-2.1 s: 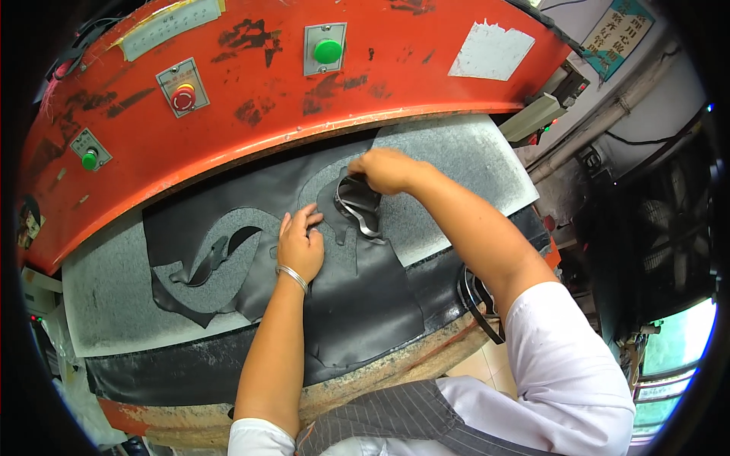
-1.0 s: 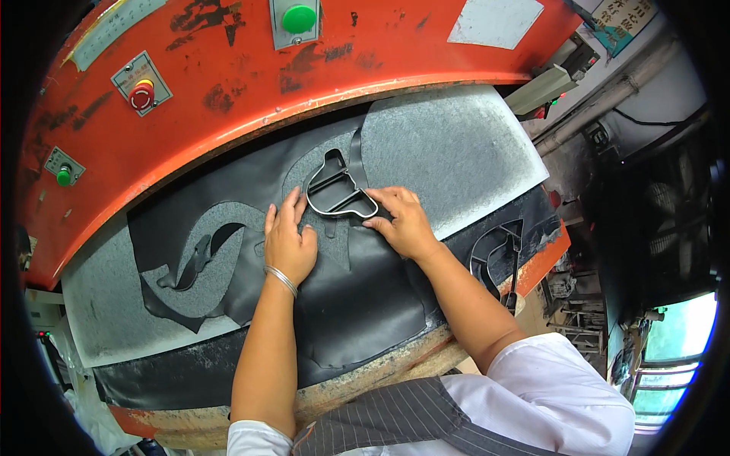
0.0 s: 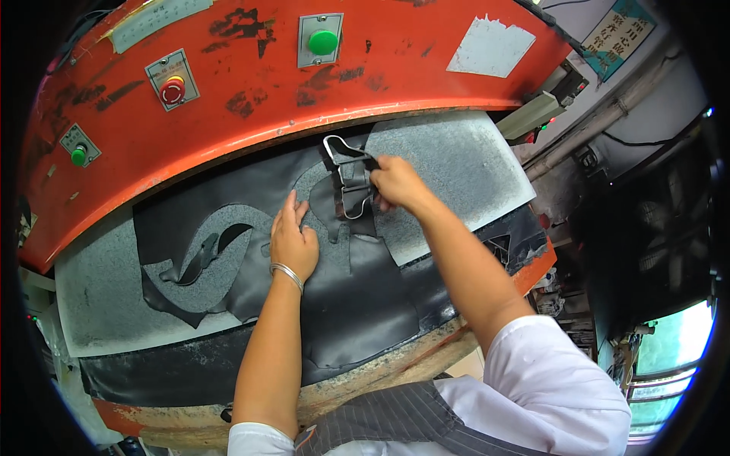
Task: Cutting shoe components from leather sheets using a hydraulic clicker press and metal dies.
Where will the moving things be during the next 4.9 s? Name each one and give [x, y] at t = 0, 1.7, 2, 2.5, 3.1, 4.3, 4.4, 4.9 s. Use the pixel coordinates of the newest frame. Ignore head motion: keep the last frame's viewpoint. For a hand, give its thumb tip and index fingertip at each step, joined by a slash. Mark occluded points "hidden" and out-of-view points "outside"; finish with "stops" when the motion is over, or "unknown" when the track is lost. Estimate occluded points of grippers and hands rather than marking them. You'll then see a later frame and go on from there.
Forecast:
small metal cutting die: [350, 177] [408, 332] stops
black leather sheet: [251, 188] [253, 193] [260, 186] [233, 194] [264, 188] [267, 176] [274, 174] [265, 168]
black leather offcut: hidden hidden hidden [354, 302] [355, 338] [355, 338] [355, 338] [316, 371]
left hand: [301, 228]/[292, 191] [273, 341]/[258, 340] [256, 273]/[240, 251] [288, 199]/[276, 175] [325, 168]/[323, 149] [181, 232]/[171, 216] [180, 230]/[170, 212] [184, 249]/[166, 214]
right hand: [376, 174]/[370, 175] [396, 320]/[381, 300] [284, 281]/[281, 262] [297, 367]/[302, 356] [321, 216]/[335, 210] [242, 334]/[240, 284] [255, 350]/[252, 299] [338, 396]/[342, 374]

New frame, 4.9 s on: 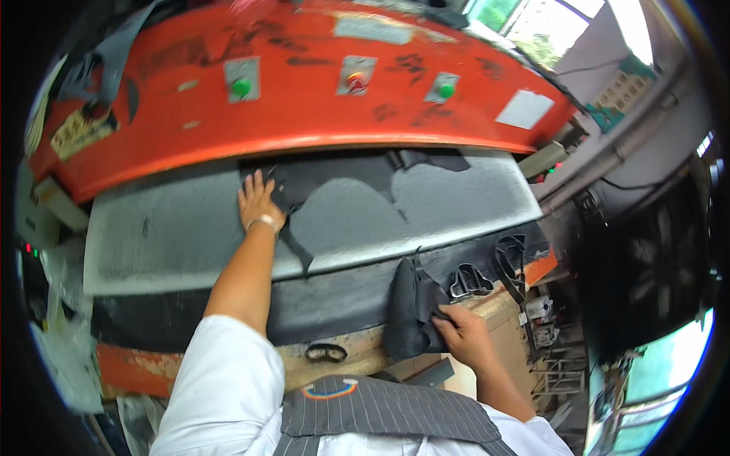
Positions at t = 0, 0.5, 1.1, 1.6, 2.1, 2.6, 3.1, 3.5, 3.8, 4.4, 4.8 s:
large arched metal cutting die: [511, 266] [511, 266] [511, 266] [511, 266] [511, 266] [511, 266] [510, 272] [509, 278] [513, 271] [474, 274] [331, 262]
black leather sheet: [348, 169] [336, 181] [336, 181] [336, 181] [336, 181] [331, 205] [363, 209] [352, 209] [357, 200] stops
black leather offcut: [413, 310] [381, 317] [181, 108] outside hidden hidden hidden hidden hidden hidden hidden
left hand: [280, 212]/[269, 179] [281, 269]/[285, 253] [214, 354]/[212, 343] [194, 343]/[198, 336] [225, 191]/[229, 200] [197, 214]/[185, 225] [235, 234]/[218, 251] [217, 266]/[205, 275] [285, 264]/[274, 243] [309, 369]/[306, 355] [261, 245]/[258, 228]
right hand: [433, 327]/[436, 309] [390, 327]/[391, 270] [201, 82]/[211, 75] outside [465, 177]/[466, 190] [448, 162]/[447, 168] [489, 192]/[494, 200] [506, 250]/[511, 242] [512, 282]/[522, 267] [475, 298]/[475, 283] [387, 289]/[376, 281]

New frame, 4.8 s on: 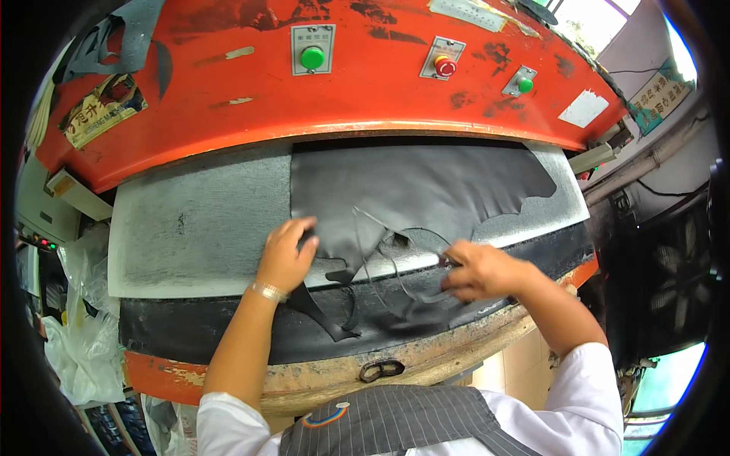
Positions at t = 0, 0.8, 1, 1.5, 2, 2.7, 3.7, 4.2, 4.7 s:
large arched metal cutting die: [401, 264] [348, 203] [360, 201] [359, 210] [350, 205] hidden [385, 309] [406, 348] [456, 297]
left hand: [317, 242]/[313, 223] [296, 215]/[283, 184] [294, 197]/[278, 164] [286, 204]/[277, 173] [274, 205]/[262, 178] [363, 297]/[343, 310] [366, 384]/[354, 377] [361, 363]/[327, 339] [341, 359]/[322, 343]
right hand: [459, 294]/[448, 286] [397, 210]/[399, 179] [393, 239]/[406, 210] [394, 237]/[409, 217] [392, 231]/[417, 189] [573, 195]/[591, 172] [407, 353]/[389, 349] [387, 364]/[382, 358] [505, 275]/[504, 268]

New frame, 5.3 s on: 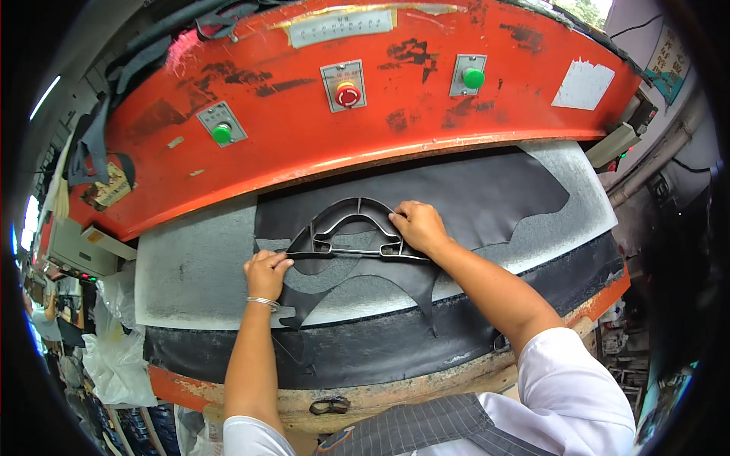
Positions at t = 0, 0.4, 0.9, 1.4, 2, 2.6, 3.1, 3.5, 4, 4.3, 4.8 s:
large arched metal cutting die: [356, 231] [359, 233] [362, 238] [359, 230] hidden hidden hidden [341, 310] [375, 265] [370, 269] [369, 277]
left hand: [290, 262]/[284, 258] [288, 264]/[285, 262] [284, 267]/[280, 260] [287, 265]/[283, 260] [190, 276]/[192, 297] [367, 450]/[369, 447] outside [370, 451]/[370, 448] outside outside outside
right hand: [393, 216]/[398, 215] [413, 275]/[417, 225] unknown

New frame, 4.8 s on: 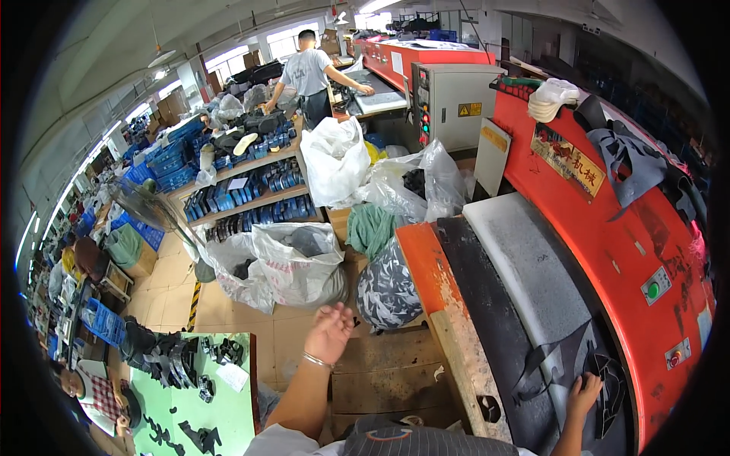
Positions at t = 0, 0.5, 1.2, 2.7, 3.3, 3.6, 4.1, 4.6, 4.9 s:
large arched metal cutting die: [605, 388] [608, 387] [607, 386] outside outside outside hidden [608, 431] [608, 430]
left hand: [334, 316]/[330, 302] [369, 393]/[363, 394] [349, 409]/[342, 410] [405, 398]/[397, 398] [457, 432]/[443, 430] outside outside [585, 427]/[590, 416] [581, 425]/[588, 416]
right hand: [581, 380]/[586, 376] [582, 375]/[587, 371] [597, 367]/[608, 361] outside [520, 454]/[532, 445] outside unknown

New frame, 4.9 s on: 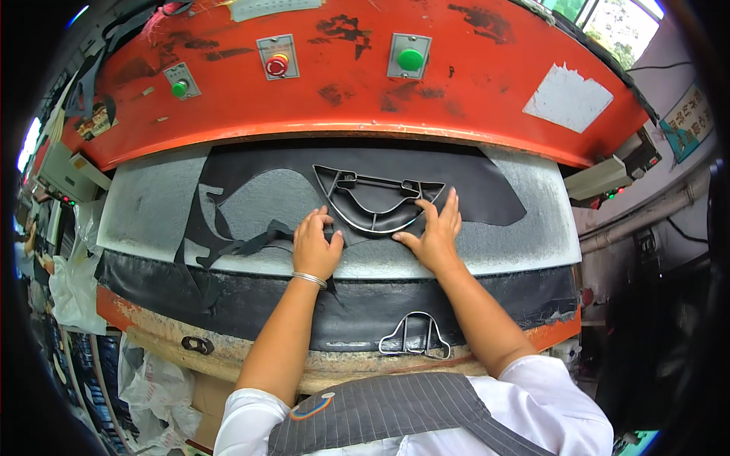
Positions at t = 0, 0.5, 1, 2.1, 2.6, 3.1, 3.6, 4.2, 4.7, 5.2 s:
large arched metal cutting die: [376, 201] [375, 197] [368, 183] hidden [373, 237] [432, 209] [421, 237] [421, 237] [419, 236] [424, 226]
left hand: [336, 233]/[328, 221] [340, 231]/[331, 216] [212, 157]/[217, 164] [319, 342]/[310, 342] [351, 301]/[345, 275] [341, 325]/[336, 302] [347, 266]/[343, 251] [341, 263]/[338, 256] [337, 263]/[333, 255] [318, 246]/[312, 233]
right hand: [399, 233]/[418, 204] [393, 236]/[413, 216] [416, 157]/[435, 137] [361, 363]/[370, 338] [339, 253]/[333, 252] [458, 160]/[457, 153] [449, 219]/[452, 219] [477, 272]/[477, 236] [475, 271]/[474, 236] [484, 260]/[497, 217]

